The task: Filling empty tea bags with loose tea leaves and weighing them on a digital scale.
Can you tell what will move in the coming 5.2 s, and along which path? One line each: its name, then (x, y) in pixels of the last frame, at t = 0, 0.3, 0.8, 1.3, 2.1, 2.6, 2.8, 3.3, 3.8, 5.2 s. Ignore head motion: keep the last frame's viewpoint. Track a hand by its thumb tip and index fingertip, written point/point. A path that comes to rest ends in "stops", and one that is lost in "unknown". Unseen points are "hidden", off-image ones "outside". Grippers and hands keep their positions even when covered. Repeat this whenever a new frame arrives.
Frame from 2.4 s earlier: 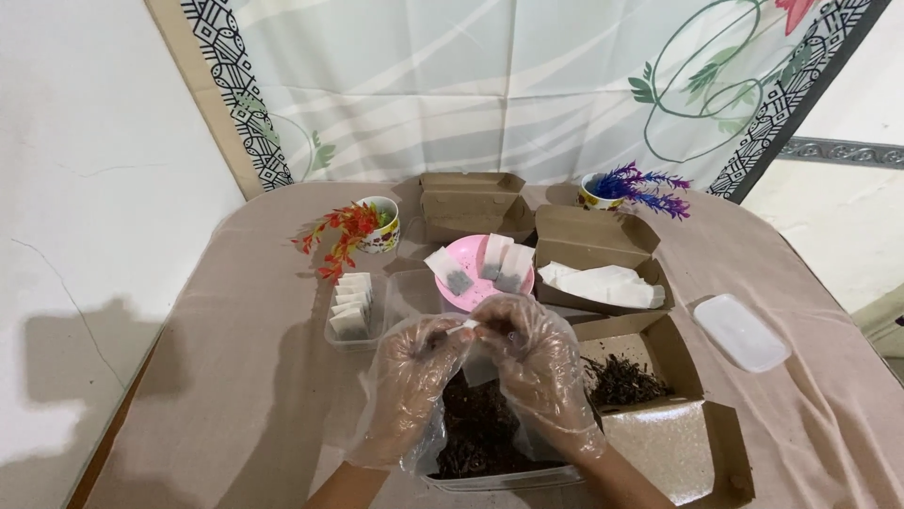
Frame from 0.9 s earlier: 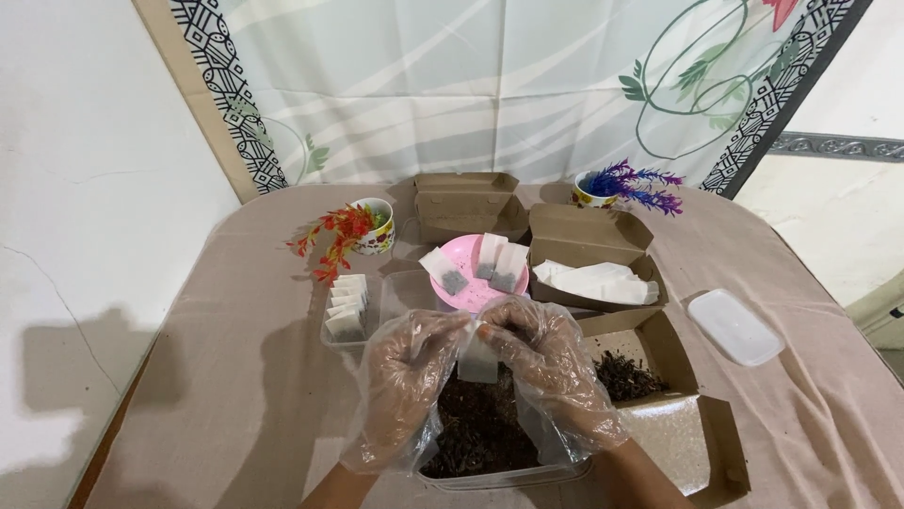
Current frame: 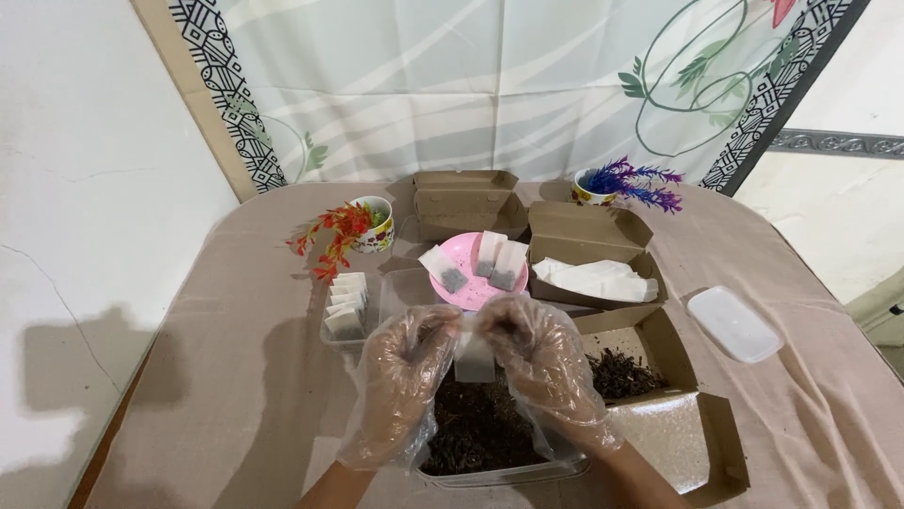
white filled tea bag: (475, 352) (474, 353) (476, 354) (475, 359) (338, 303) (334, 318) (337, 317) hidden hidden hidden
white filled tea bag: (508, 264) (508, 264) (508, 264) (508, 264) (508, 264) (508, 264) (508, 264) (510, 267) (512, 269) (526, 288)
left hand: (456, 330)/(462, 316) (471, 343)/(460, 329) (470, 339)/(466, 338) (479, 344)/(474, 335) (324, 311)/(327, 313) (303, 315)/(314, 327) (308, 320)/(317, 326) (315, 319)/(320, 319) (342, 299)/(345, 293) (330, 344)/(333, 339)
right hand: (485, 326)/(482, 332) (471, 336)/(477, 326) (479, 329)/(476, 326) (469, 338)/(474, 330) (348, 321)/(350, 311) (353, 326)/(365, 325) (357, 324)/(367, 321) (426, 254)/(418, 253) (520, 259)/(518, 253) (555, 265)/(559, 274)

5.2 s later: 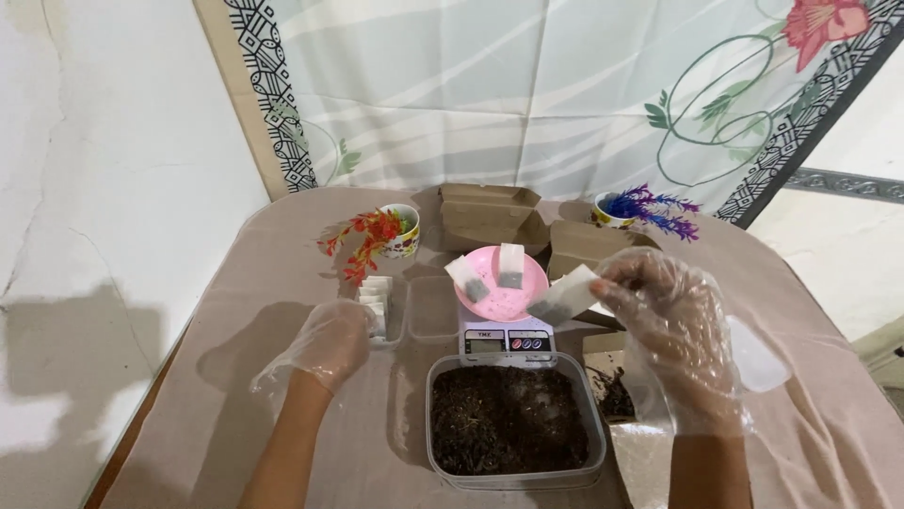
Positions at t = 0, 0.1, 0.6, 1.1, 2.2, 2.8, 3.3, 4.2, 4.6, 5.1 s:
white filled tea bag: (565, 297) (564, 301) (536, 319) (552, 322) (537, 306) (542, 323) (544, 318) (554, 333) (555, 334) (549, 324)
left hand: (356, 338)/(359, 334) (358, 335)/(362, 330) (326, 308)/(334, 304) (300, 285)/(322, 276) (542, 300)/(539, 299) (495, 289)/(522, 295) (544, 307)/(543, 286) (539, 339)/(539, 313) (559, 329)/(561, 303) (551, 314)/(553, 308)
right hand: (590, 278)/(593, 287) (594, 292)/(598, 293) (557, 309)/(556, 307) (565, 303)/(559, 304) (546, 297)/(544, 286) (548, 309)/(550, 297) (547, 329)/(540, 314) (576, 311)/(560, 311) (575, 312)/(561, 307) (551, 309)/(552, 300)

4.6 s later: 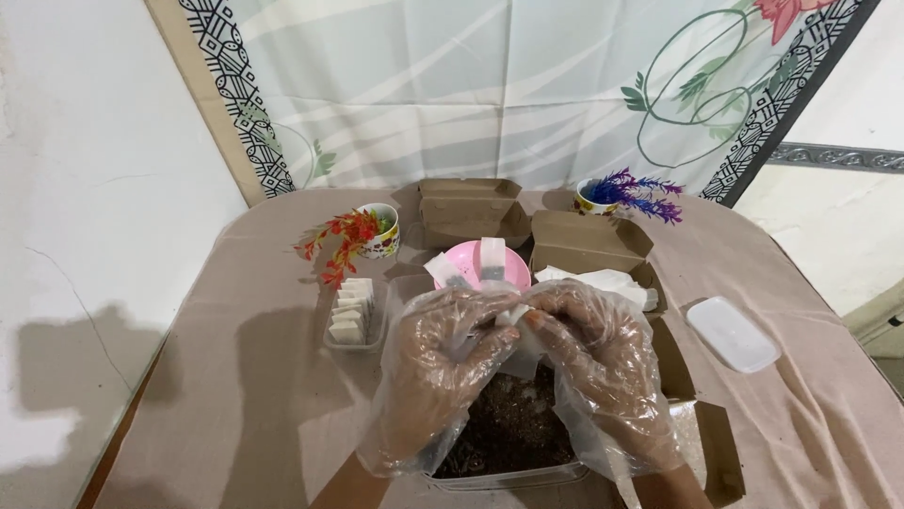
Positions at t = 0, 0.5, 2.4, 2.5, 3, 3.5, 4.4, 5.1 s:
white filled tea bag: (516, 336) (511, 327) (473, 321) (457, 316) (384, 285) hidden hidden hidden
left hand: (518, 332)/(518, 305) (511, 316)/(513, 309) (471, 326)/(478, 330) (438, 312)/(451, 324) (345, 287)/(345, 285) (333, 281)/(334, 282) (338, 286)/(340, 292) (348, 289)/(352, 288)
right hand: (535, 313)/(523, 308) (512, 311)/(513, 301) (481, 307)/(486, 315) (466, 295)/(479, 307) (404, 277)/(402, 280) (372, 274)/(380, 275) (386, 299)/(375, 266) (397, 248)/(394, 259)

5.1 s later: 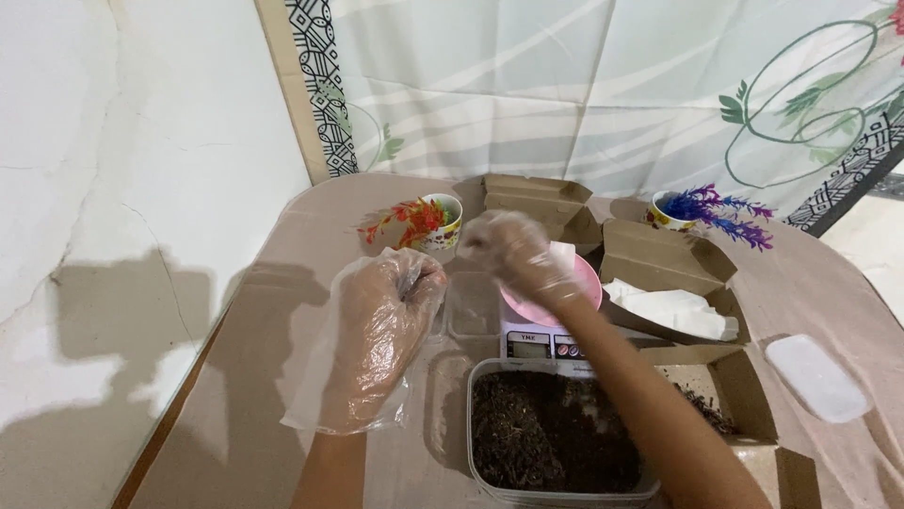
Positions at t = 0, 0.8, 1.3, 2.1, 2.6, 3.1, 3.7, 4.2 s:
white filled tea bag: (562, 262) (565, 262) (581, 328) (619, 326) (645, 345) (635, 347) (643, 346) (670, 357)
left hand: (437, 283)/(441, 282) (474, 295)/(476, 292) (569, 329)/(556, 312) (597, 324)/(580, 343) (553, 302)/(580, 311) (605, 323)/(603, 321) (603, 326)/(611, 313) (630, 338)/(617, 316)
right hand: (467, 243)/(461, 253) (567, 243)/(568, 245) (579, 297)/(585, 305) (598, 316)/(610, 310) (622, 314)/(616, 303) (600, 318)/(602, 315) (616, 326)/(611, 325) (620, 324)/(614, 325)

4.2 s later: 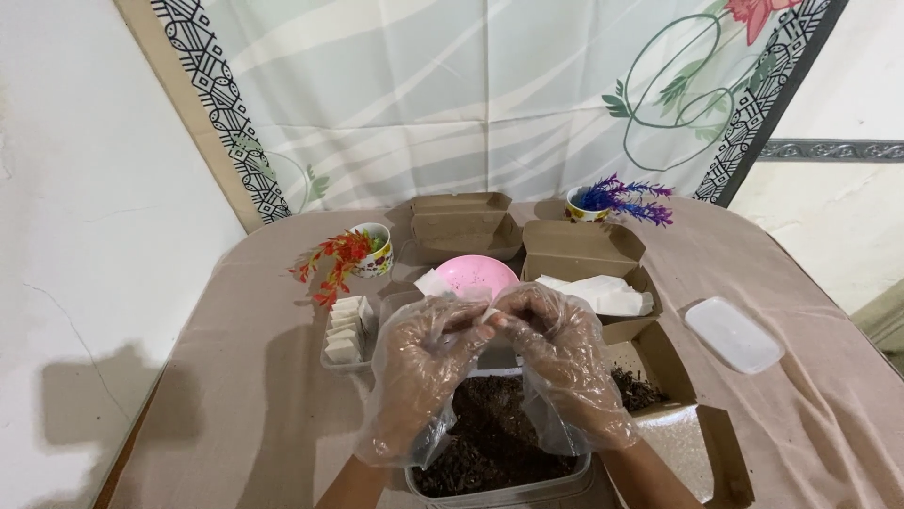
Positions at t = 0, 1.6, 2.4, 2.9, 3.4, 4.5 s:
white filled tea bag: (494, 336) (491, 341) (476, 332) (388, 304) hidden hidden
left hand: (494, 327)/(489, 309) (483, 321)/(488, 320) (471, 350)/(484, 348) (332, 297)/(343, 309) (316, 273)/(318, 274) (310, 278)/(311, 277)
right hand: (488, 316)/(486, 318) (495, 320)/(497, 322) (494, 324)/(499, 323) (397, 291)/(394, 291) (368, 298)/(359, 311) (377, 318)/(372, 305)

